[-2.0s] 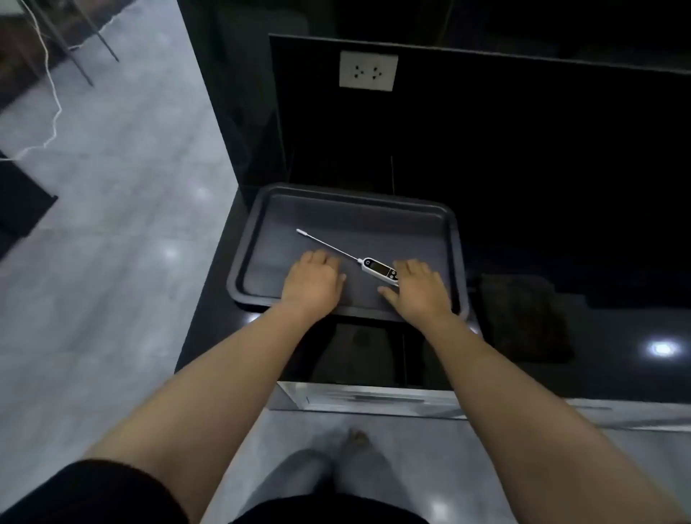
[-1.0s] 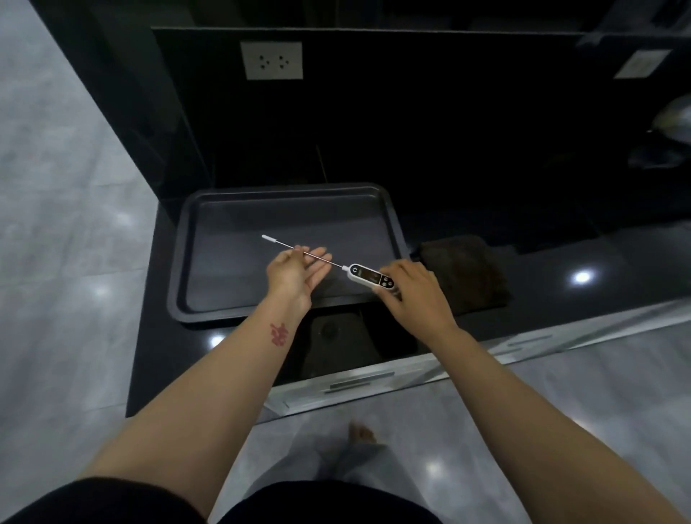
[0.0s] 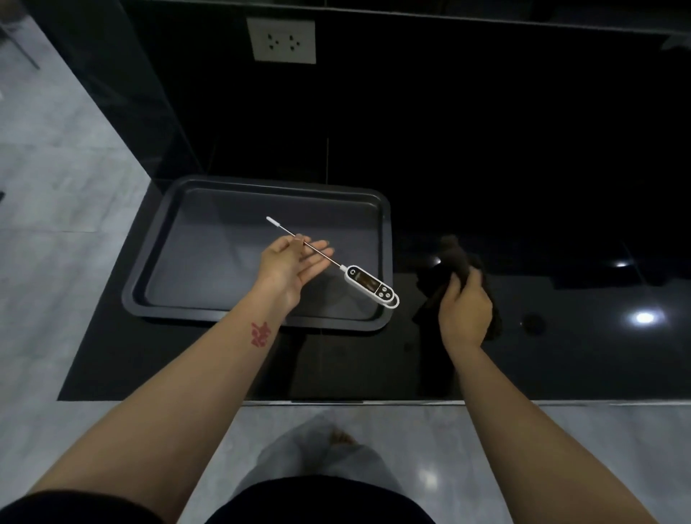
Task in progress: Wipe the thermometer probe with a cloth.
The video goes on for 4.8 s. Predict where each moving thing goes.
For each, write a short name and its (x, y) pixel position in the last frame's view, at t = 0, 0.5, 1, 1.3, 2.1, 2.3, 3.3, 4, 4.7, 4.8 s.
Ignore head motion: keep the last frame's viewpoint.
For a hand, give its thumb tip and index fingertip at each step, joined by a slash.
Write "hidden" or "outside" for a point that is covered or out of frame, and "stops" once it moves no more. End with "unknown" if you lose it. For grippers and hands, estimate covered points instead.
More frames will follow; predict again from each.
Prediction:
white digital probe thermometer: (350, 271) (330, 247) (302, 283) (299, 286) (298, 290) (293, 284) (302, 281) (294, 273) (303, 267) (300, 269)
dark brown cloth: (451, 272) (366, 266) (302, 291) (289, 319) (277, 315) (279, 329) (286, 317) (293, 314) (296, 316) (297, 319)
left hand: (298, 237)/(309, 242) (274, 208)/(285, 214) (262, 233)/(267, 239) (258, 228)/(265, 234) (271, 225)/(270, 236) (260, 221)/(258, 230) (271, 220)/(268, 232) (258, 211)/(250, 223) (265, 205)/(276, 216) (263, 205)/(274, 217)
right hand: (458, 275)/(466, 266) (369, 240)/(360, 243) (316, 265)/(313, 265) (311, 275)/(305, 282) (305, 269)/(296, 278) (311, 282)/(303, 290) (316, 262)/(308, 271) (311, 277)/(314, 290) (325, 272)/(322, 280) (328, 271)/(321, 280)

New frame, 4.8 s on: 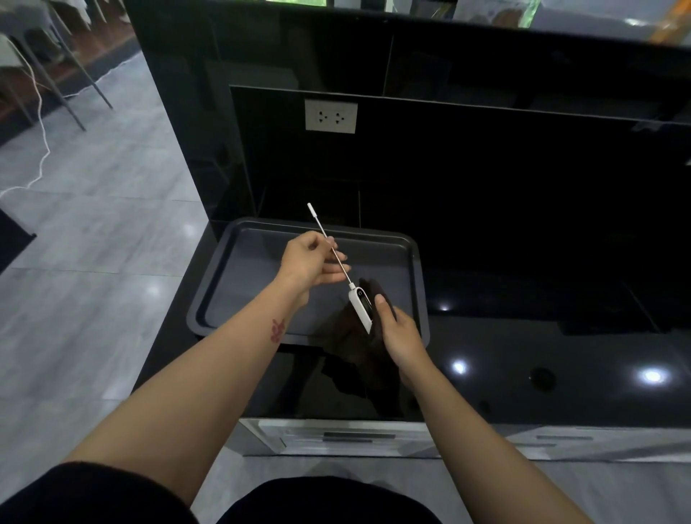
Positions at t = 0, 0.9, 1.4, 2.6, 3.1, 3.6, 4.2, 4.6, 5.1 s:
white digital probe thermometer: (355, 293) (355, 290) (358, 291) (346, 279) (348, 282) (351, 265) (332, 260) (367, 287) (367, 294)
dark brown cloth: (360, 333) (352, 322) (353, 319) (356, 327) (349, 317) (365, 308) (402, 299) (409, 259) (399, 251)
left hand: (329, 238)/(337, 247) (326, 237)/(331, 247) (330, 240)/(340, 246) (330, 245)/(334, 245) (332, 246)/(330, 251) (357, 245)/(351, 265) (342, 277)/(344, 272) (364, 311)/(368, 311) (360, 313)/(364, 314)
right hand: (379, 295)/(368, 306) (372, 281)/(363, 294) (369, 275)/(363, 293) (369, 287)/(357, 297) (366, 277)/(358, 286) (378, 277)/(374, 287) (401, 293)/(409, 290) (407, 260)/(418, 249) (388, 261)/(393, 247)

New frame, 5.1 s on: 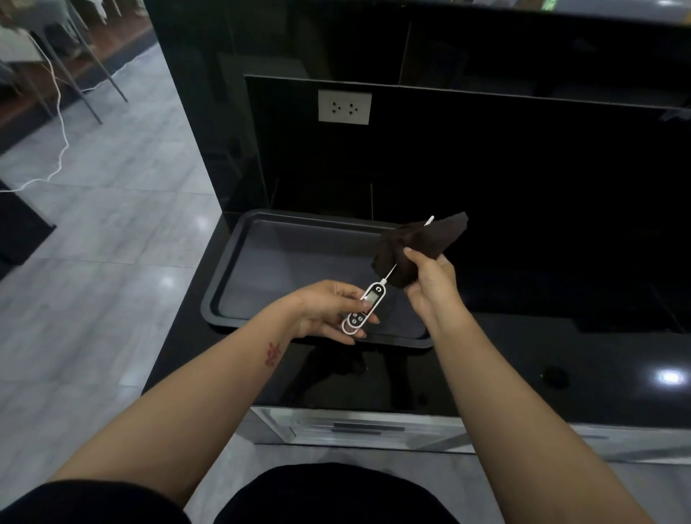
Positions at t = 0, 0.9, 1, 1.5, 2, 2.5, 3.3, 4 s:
white digital probe thermometer: (379, 286) (374, 286) (367, 287) (359, 292) (342, 293) (329, 296) (373, 287) (365, 284)
dark brown cloth: (412, 244) (405, 252) (392, 260) (396, 264) (423, 255) (413, 251) (405, 258) (379, 271)
left hand: (372, 305)/(375, 307) (365, 302)/(367, 305) (359, 303)/(363, 304) (352, 303)/(351, 309) (332, 301)/(335, 305) (316, 304)/(321, 309) (368, 294)/(356, 308) (364, 290)/(353, 305)
right hand: (400, 254)/(406, 239) (390, 262)/(397, 248) (377, 271)/(384, 257) (382, 273)/(385, 259) (424, 247)/(418, 244) (408, 258)/(405, 254) (404, 253)/(404, 246) (376, 270)/(373, 265)

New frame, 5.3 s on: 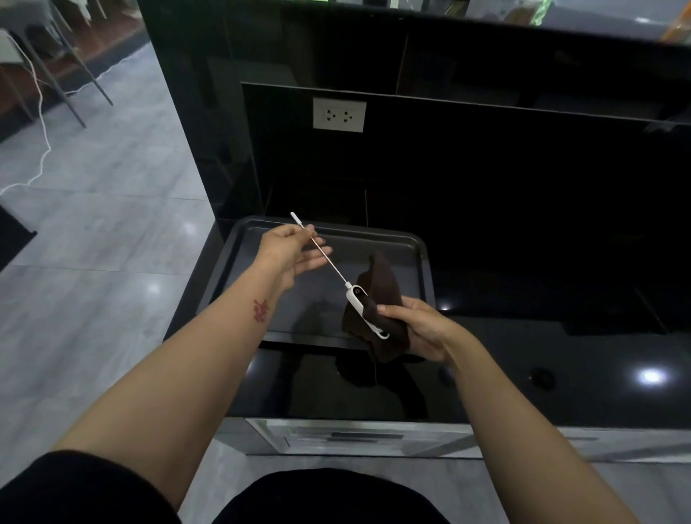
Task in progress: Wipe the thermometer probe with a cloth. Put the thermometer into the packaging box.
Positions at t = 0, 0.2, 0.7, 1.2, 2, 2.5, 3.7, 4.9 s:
white digital probe thermometer: (353, 292) (351, 286) (352, 277) (377, 283) (380, 293) (367, 293) (353, 304) (353, 304)
dark brown cloth: (379, 303) (378, 297) (386, 302) (454, 310) (450, 311) (467, 328) stops
left hand: (313, 229)/(315, 237) (320, 240)/(321, 242) (325, 243)/(329, 247) (351, 253)/(355, 255) (355, 262)/(360, 263) (334, 267)/(337, 270) (345, 339)/(330, 304) (331, 428)/(345, 437)
right hand: (375, 310)/(367, 305) (372, 300)/(364, 296) (381, 298)/(375, 296) (460, 298)/(467, 295) (454, 315)/(458, 292) (378, 311)/(386, 300) (381, 336)/(392, 310) (439, 399)/(445, 369)

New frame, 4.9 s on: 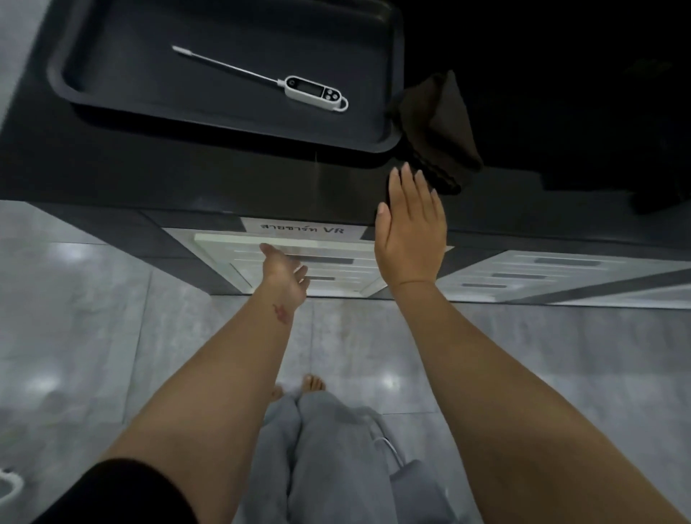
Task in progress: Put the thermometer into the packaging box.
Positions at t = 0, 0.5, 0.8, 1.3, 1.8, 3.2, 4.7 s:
white drawer: (318, 252) (312, 254) (308, 279) (311, 295) (315, 302) stops
white cardboard backing card: hidden hidden (303, 313) (303, 313) (303, 313) (290, 299) (279, 123)
clear plastic blister pack: hidden hidden (315, 313) (315, 313) (315, 313) (298, 312) (299, 19)
left hand: (268, 244)/(289, 260) (257, 257)/(294, 262) (249, 300)/(290, 297) (236, 344)/(253, 350) (287, 295)/(265, 266) (293, 292)/(302, 282) (252, 106)/(269, 139)
right hand: (387, 203)/(401, 173) (390, 200)/(402, 171) (388, 202)/(401, 170) (385, 204)/(402, 170) (387, 204)/(403, 172) (327, 277)/(356, 274) (373, 37)/(388, 63)

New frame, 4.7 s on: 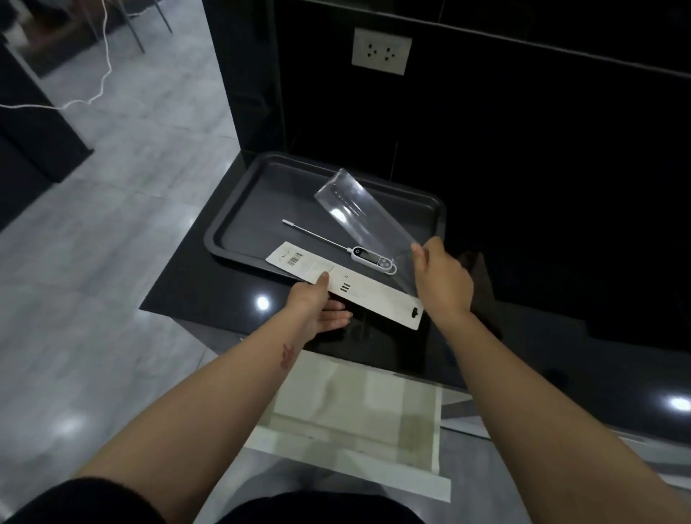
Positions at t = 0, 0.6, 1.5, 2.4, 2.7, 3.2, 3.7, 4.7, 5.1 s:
white digital probe thermometer: (356, 253) (357, 252) (368, 209) (347, 256) (346, 257) (343, 255) (275, 244) (288, 225) (290, 219)
white cardboard backing card: (343, 283) (344, 276) (344, 276) (344, 276) (344, 276) (344, 276) (334, 267) (394, 263) (405, 279)
clear plastic blister pack: (369, 225) (320, 266) (305, 228) (315, 247) (320, 240) (323, 235) (258, 233) (272, 217) (274, 212)
left hand: (327, 274)/(334, 295) (314, 253)/(325, 250) (312, 220)/(319, 219) (322, 233)/(325, 232) (325, 231)/(329, 230) (331, 233)/(336, 235) (259, 222)/(263, 227) (275, 211)/(284, 216) (279, 207)/(285, 213)
right hand: (418, 244)/(428, 256) (382, 243)/(386, 245) (368, 205)/(376, 218) (352, 242)/(362, 246) (352, 252)/(365, 252) (352, 247)/(362, 261) (323, 263)/(344, 248) (375, 237)/(390, 254) (367, 251)/(390, 264)

